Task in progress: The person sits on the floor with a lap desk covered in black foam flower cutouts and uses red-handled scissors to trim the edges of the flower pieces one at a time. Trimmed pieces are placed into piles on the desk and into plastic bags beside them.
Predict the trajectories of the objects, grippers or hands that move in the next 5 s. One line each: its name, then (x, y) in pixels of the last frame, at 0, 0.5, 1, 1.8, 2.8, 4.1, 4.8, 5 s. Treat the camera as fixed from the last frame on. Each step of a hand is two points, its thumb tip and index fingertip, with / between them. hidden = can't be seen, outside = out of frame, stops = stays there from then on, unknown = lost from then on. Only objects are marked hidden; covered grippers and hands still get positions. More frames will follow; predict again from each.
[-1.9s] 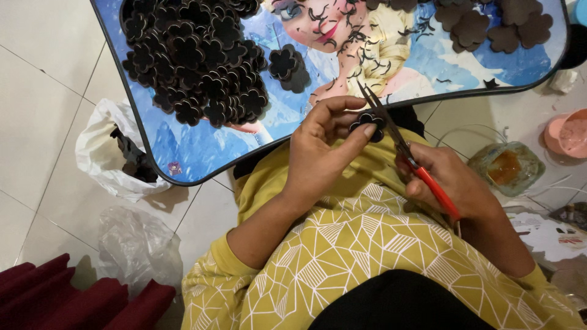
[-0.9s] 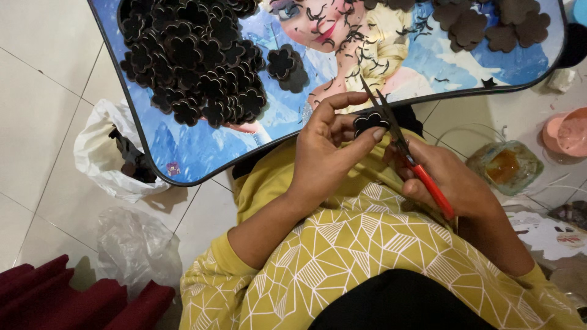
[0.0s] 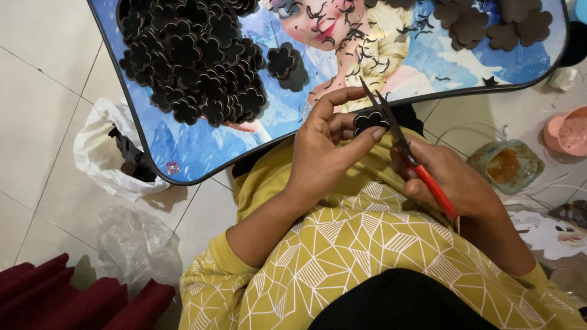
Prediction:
left hand: (378, 135)/(362, 95) (373, 135)/(357, 94) (369, 132)/(351, 90) (365, 125)/(351, 91) (382, 130)/(375, 112) (369, 125)/(362, 99) (375, 126)/(367, 102) (378, 127)/(372, 104)
right hand: (408, 189)/(392, 156) (407, 188)/(408, 172) (405, 189)/(409, 175) (403, 189)/(403, 171) (412, 183)/(387, 144) (407, 175)/(393, 157) (408, 182)/(393, 152) (409, 183)/(399, 159)

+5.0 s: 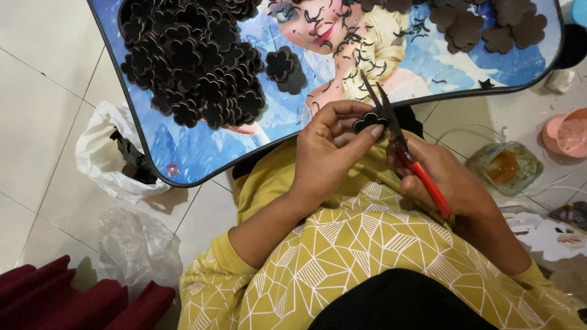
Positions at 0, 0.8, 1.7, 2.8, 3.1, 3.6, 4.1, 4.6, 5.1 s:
red-handled scissors: (404, 148) (400, 154) (400, 158) (398, 158) (401, 156) (399, 155) (398, 153) (407, 140) (447, 108)
black foam flower cutout: (371, 125) (367, 128) (359, 127) (365, 132) (376, 134) (378, 133) (375, 132) (364, 124) (378, 137)
left hand: (374, 131)/(368, 109) (370, 136)/(364, 113) (359, 134)/(352, 111) (367, 137)/(360, 120) (376, 141)/(373, 126) (376, 136)/(377, 130) (375, 135)/(376, 129) (364, 131)/(360, 119) (379, 145)/(376, 121)
right hand: (405, 186)/(396, 162) (399, 187)/(397, 170) (401, 193)/(408, 180) (397, 193)/(388, 167) (404, 189)/(379, 145) (401, 188)/(378, 151) (398, 186)/(389, 164) (402, 167)/(403, 164) (395, 138)/(417, 118)

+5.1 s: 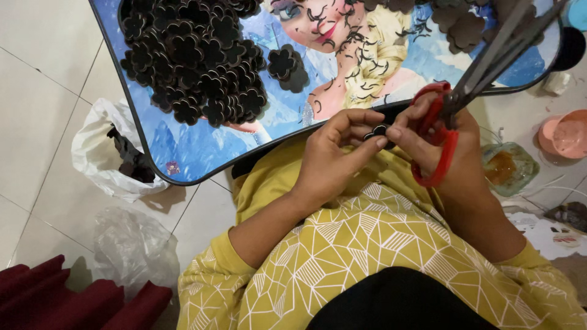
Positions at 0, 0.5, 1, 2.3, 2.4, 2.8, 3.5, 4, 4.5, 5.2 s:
red-handled scissors: (449, 105) (451, 108) (391, 141) (391, 142) (391, 142) (391, 142) (386, 122) (382, 106) (457, 29) outside
black foam flower cutout: (379, 135) (358, 110) (326, 96) (351, 111) (351, 111) (349, 110) (288, 52) (279, 11) outside hidden
left hand: (381, 143)/(377, 119) (349, 117)/(346, 96) (273, 105)/(300, 81) (353, 119)/(338, 103) (353, 119)/(337, 103) (353, 120)/(337, 103) (237, 60)/(257, 37) (231, 18)/(255, 1) outside outside
right hand: (396, 136)/(419, 115) (410, 133)/(422, 123) (374, 160)/(381, 153) (384, 167)/(381, 155) (382, 168)/(381, 153) (381, 167)/(388, 158) (373, 141)/(376, 150) (366, 124)/(378, 119) (427, 37)/(433, 31) outside

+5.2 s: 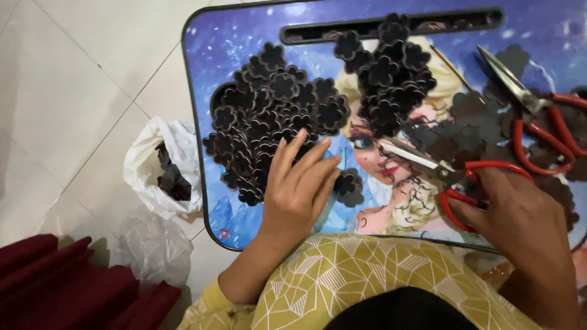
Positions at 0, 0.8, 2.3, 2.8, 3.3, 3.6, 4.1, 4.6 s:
red-handled scissors: (454, 176) (420, 165) hidden (396, 166) (396, 166) (396, 166) (396, 166) (399, 176)
left hand: (337, 173)/(336, 157) (311, 195)/(299, 156) (144, 171)/(117, 162) (182, 158)/(142, 135) (177, 167)/(141, 142) (146, 174)/(131, 163) (171, 223)/(160, 203) (283, 174)/(270, 140)
right hand: (454, 203)/(482, 176) (422, 196)/(434, 168) (325, 165)/(322, 132) (340, 207)/(335, 191) (301, 209)/(300, 191) (305, 202)/(307, 192) (360, 202)/(371, 193) (401, 213)/(419, 185)

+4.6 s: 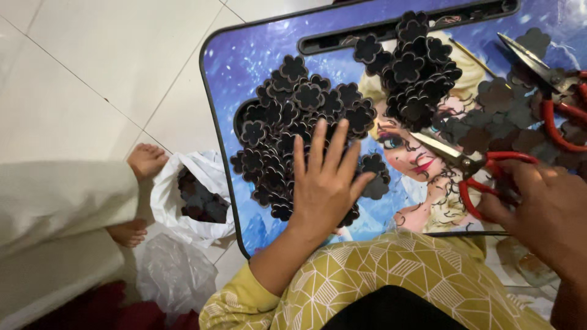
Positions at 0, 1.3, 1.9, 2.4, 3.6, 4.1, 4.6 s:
red-handled scissors: (471, 164) (470, 202) (510, 81) (501, 76) (509, 75) (564, 162) (509, 209)
black foam flower cutout: hidden (353, 148) (383, 151) (383, 151) (383, 151) (383, 151) hidden
left hand: (368, 176)/(353, 144) (348, 156)/(346, 143) (380, 172)/(374, 140) (380, 169)/(373, 139) (387, 176)/(373, 156) (382, 171)/(380, 160) (473, 226)/(454, 157)
right hand: (487, 200)/(503, 170) (449, 229)/(455, 213) (495, 102)/(534, 94) (490, 101)/(523, 101) (494, 100)/(528, 101) (535, 148)/(550, 149) (470, 233)/(490, 217)

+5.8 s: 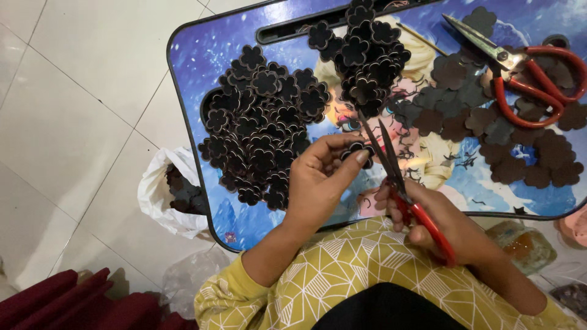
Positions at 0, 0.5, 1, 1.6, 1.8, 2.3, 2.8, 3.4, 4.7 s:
black foam flower cutout: (357, 155) (373, 165) (372, 165) (365, 162) (362, 160) (359, 158) (366, 165) (359, 161) (369, 162)
left hand: (362, 157)/(361, 139) (379, 171)/(371, 151) (378, 173)/(371, 151) (370, 170)/(361, 145) (365, 166)/(356, 141) (358, 163)/(352, 142) (365, 171)/(358, 152) (360, 165)/(350, 150) (367, 167)/(359, 156)
right hand: (416, 230)/(378, 196) (424, 238)/(385, 199) (418, 239)/(394, 206) (421, 237)/(393, 207) (420, 237)/(393, 206) (428, 224)/(391, 205) (417, 238)/(380, 205) (418, 236)/(375, 212) (418, 229)/(381, 209)

